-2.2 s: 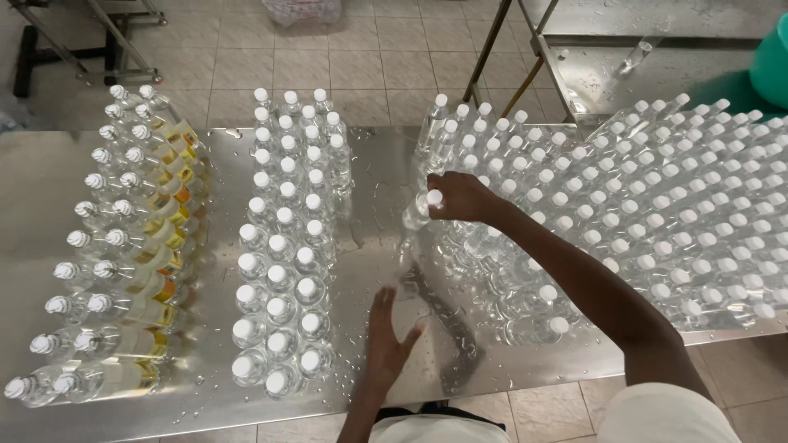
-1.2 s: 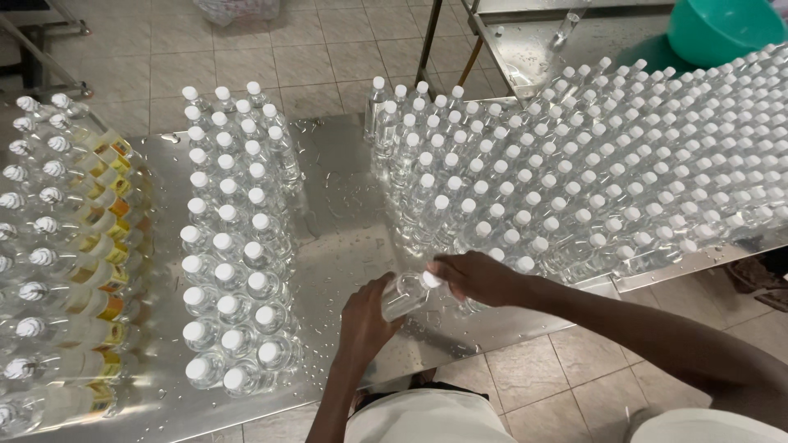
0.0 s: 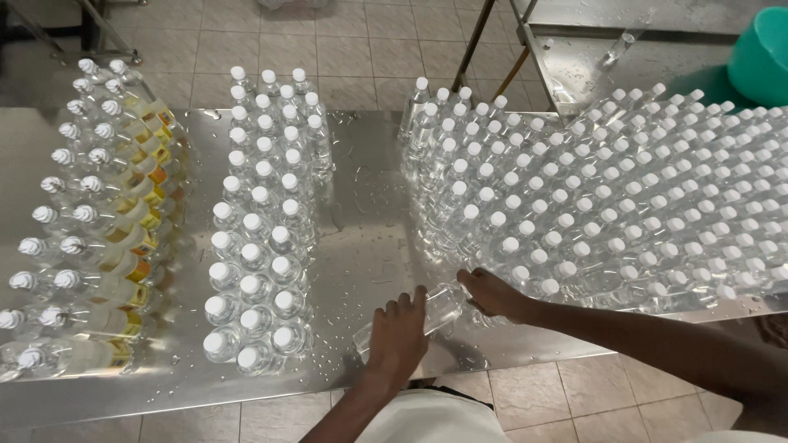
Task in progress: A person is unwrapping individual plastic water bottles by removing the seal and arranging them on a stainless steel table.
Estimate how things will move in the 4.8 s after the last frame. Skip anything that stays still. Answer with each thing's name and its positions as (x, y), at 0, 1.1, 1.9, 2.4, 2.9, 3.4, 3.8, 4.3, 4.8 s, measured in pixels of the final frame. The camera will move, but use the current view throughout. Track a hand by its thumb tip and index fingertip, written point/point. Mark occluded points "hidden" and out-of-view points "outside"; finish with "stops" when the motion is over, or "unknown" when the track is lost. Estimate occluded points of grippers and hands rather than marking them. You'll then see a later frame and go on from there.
clear water bottle with white cap: (412, 320) (338, 194) (325, 171) stops
clear water bottle with white cap: hidden hidden (449, 201) (432, 262) (410, 281) (388, 284) (389, 285) (411, 298) (420, 305)
left hand: (421, 337)/(421, 293) (387, 328)/(356, 287) (398, 334)/(379, 298) (435, 312)/(402, 267) (424, 308)/(397, 273) (397, 309)/(379, 286) (395, 307)/(378, 285) (414, 327)/(403, 287) (416, 328)/(409, 285)
right hand: (459, 278)/(475, 294) (333, 178)/(339, 168) (452, 210)/(451, 194) (445, 257)/(442, 242) (456, 264)/(446, 232) (474, 280)/(467, 268) (462, 285)/(455, 274) (445, 286)/(438, 271) (451, 290)/(458, 298)

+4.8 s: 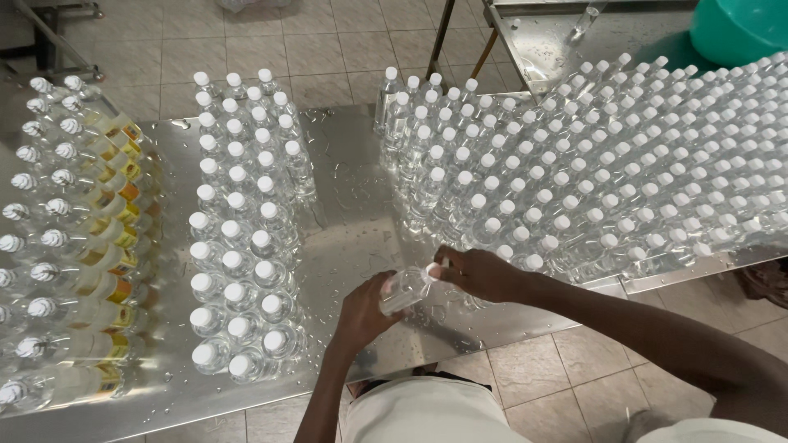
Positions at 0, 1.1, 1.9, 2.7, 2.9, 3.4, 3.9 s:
clear water bottle with white cap: (406, 289) (402, 325) (386, 299) (297, 194) stops
clear water bottle with white cap: hidden hidden hidden hidden hidden (414, 229) (405, 260)
left hand: (405, 313)/(394, 271) (414, 356)/(420, 319) (393, 310)/(388, 275) (401, 317)/(368, 281) (402, 320)/(376, 283) (412, 295)/(386, 256) (428, 284)/(398, 249)
right hand: (435, 271)/(443, 279) (433, 291)/(441, 294) (412, 261)/(422, 275) (290, 183)/(292, 168) (361, 187)/(358, 176) (424, 210)/(419, 194) (438, 246)/(426, 214)

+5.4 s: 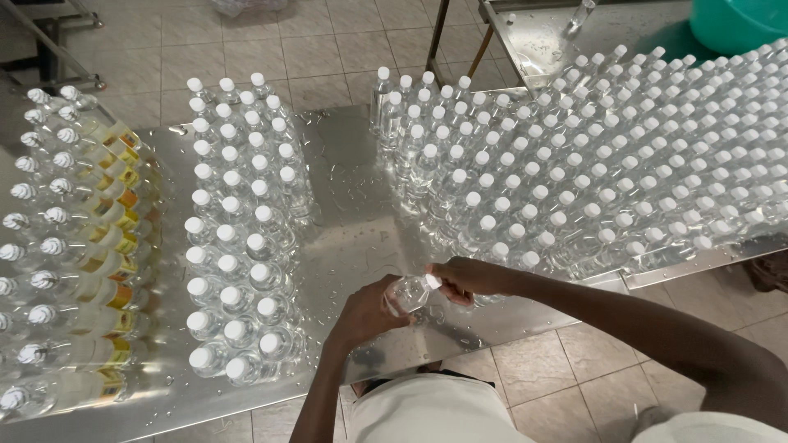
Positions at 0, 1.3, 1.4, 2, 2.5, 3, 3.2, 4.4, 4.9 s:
clear water bottle with white cap: (408, 294) (394, 357) (393, 339) (386, 306) (322, 244) (301, 224) stops
clear water bottle with white cap: hidden hidden hidden hidden hidden hidden (429, 167) (379, 285) (379, 278)
left hand: (414, 324)/(409, 285) (394, 382)/(427, 358) (399, 362)/(421, 329) (393, 315)/(395, 275) (371, 322)/(333, 285) (377, 338)/(351, 300) (388, 337)/(364, 299) (396, 293)/(372, 281) (394, 292)/(375, 280)
right hand: (430, 273)/(449, 283) (431, 356)/(445, 332) (429, 317)/(445, 318) (415, 269)/(430, 289) (307, 232)/(314, 217) (337, 201)/(330, 176) (429, 164)/(427, 148) (452, 241)/(449, 230) (434, 254)/(431, 245)

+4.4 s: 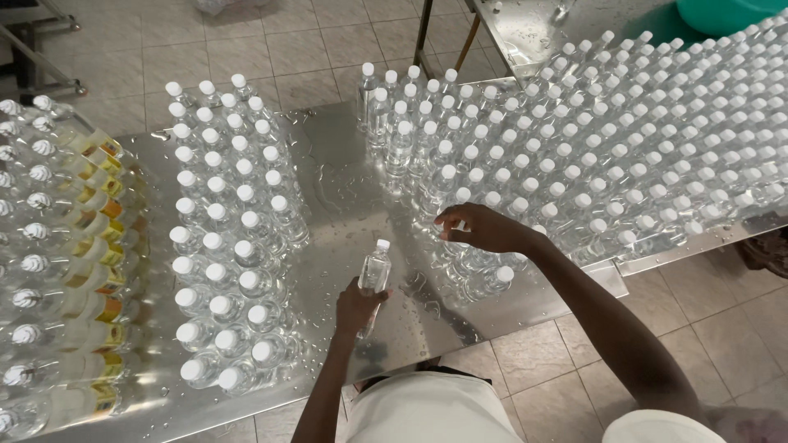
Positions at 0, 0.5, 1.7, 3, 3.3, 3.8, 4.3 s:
clear water bottle with white cap: (372, 283) (371, 277) (358, 284) (393, 330) (391, 353) (394, 322) (333, 284)
left hand: (389, 291)/(365, 279) (387, 290)/(367, 279) (377, 302)/(356, 288) (397, 355)/(403, 319) (391, 387)/(410, 364) (405, 347)/(391, 312) (368, 309)/(314, 278)
right hand: (442, 238)/(439, 226) (424, 252)/(422, 242) (438, 262)/(429, 250) (435, 300)/(432, 297) (436, 351)/(431, 309) (415, 273)/(434, 294) (328, 264)/(337, 255)

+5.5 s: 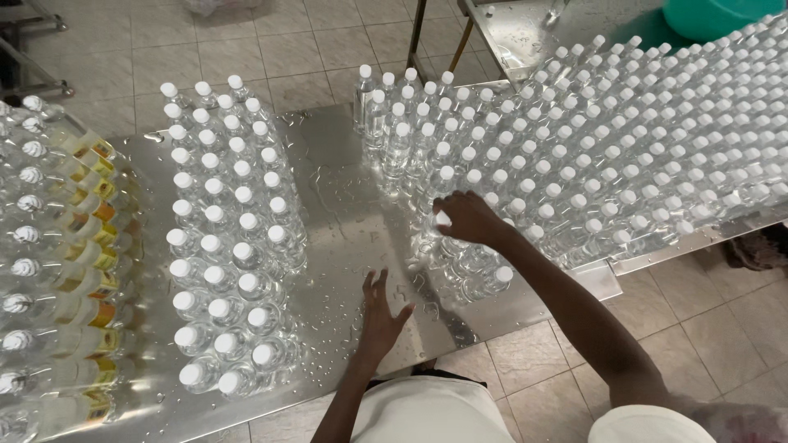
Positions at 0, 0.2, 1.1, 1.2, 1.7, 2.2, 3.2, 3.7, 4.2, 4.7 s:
clear water bottle with white cap: (427, 240) (407, 264) (369, 286) (369, 286) (372, 292) (391, 302) (379, 353) (402, 359) (475, 350) (560, 310)
left hand: (414, 304)/(384, 267) (427, 296)/(381, 246) (405, 303)/(362, 271) (402, 304)/(359, 271) (399, 311)/(363, 278) (408, 321)/(384, 282) (363, 380)/(399, 359) (396, 386)/(413, 375) (465, 377)/(499, 341) (567, 337)/(559, 284)
right hand: (439, 227)/(437, 209) (423, 258)/(423, 239) (428, 262)/(419, 248) (427, 263)/(419, 251) (411, 292)/(408, 275) (406, 302)/(396, 272) (414, 351)/(397, 340) (467, 348)/(437, 359) (558, 327)/(536, 326) (558, 322)/(573, 293)

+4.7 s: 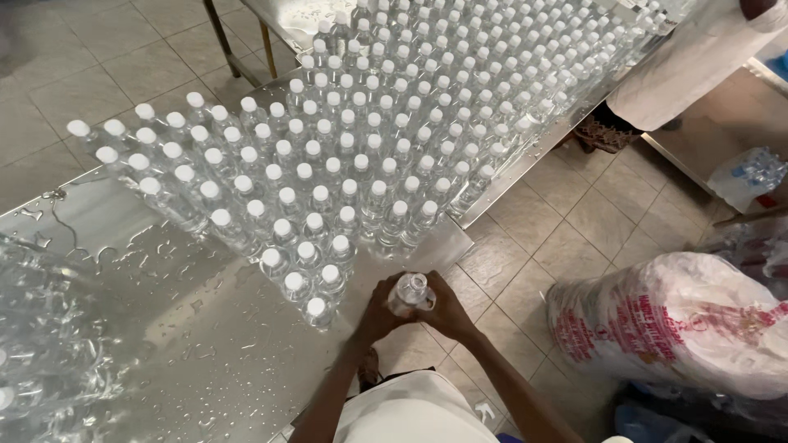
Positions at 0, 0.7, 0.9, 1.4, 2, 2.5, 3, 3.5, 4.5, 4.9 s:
clear water bottle with white cap: (409, 297) (406, 255) stops
clear water bottle with white cap: (321, 316) (321, 316) (321, 318) (277, 349) (197, 396) (161, 415) (177, 430) (205, 436) (180, 414) (56, 442)
left hand: (423, 320)/(403, 270) (353, 342)/(343, 332) (343, 324)/(297, 314) (293, 339)/(272, 334) (222, 376)/(201, 370) (208, 429)/(176, 390) outside/(193, 398) outside/(218, 403) (225, 400)/(184, 382) (191, 418)/(141, 425)
right hand: (403, 315)/(409, 278) (450, 241)/(436, 236) (428, 246)/(427, 239) (448, 259)/(460, 245) (275, 329)/(260, 331) (171, 395)/(162, 365) (186, 395)/(235, 384) (232, 387)/(272, 388) (167, 382)/(185, 370) (38, 442)/(46, 415)

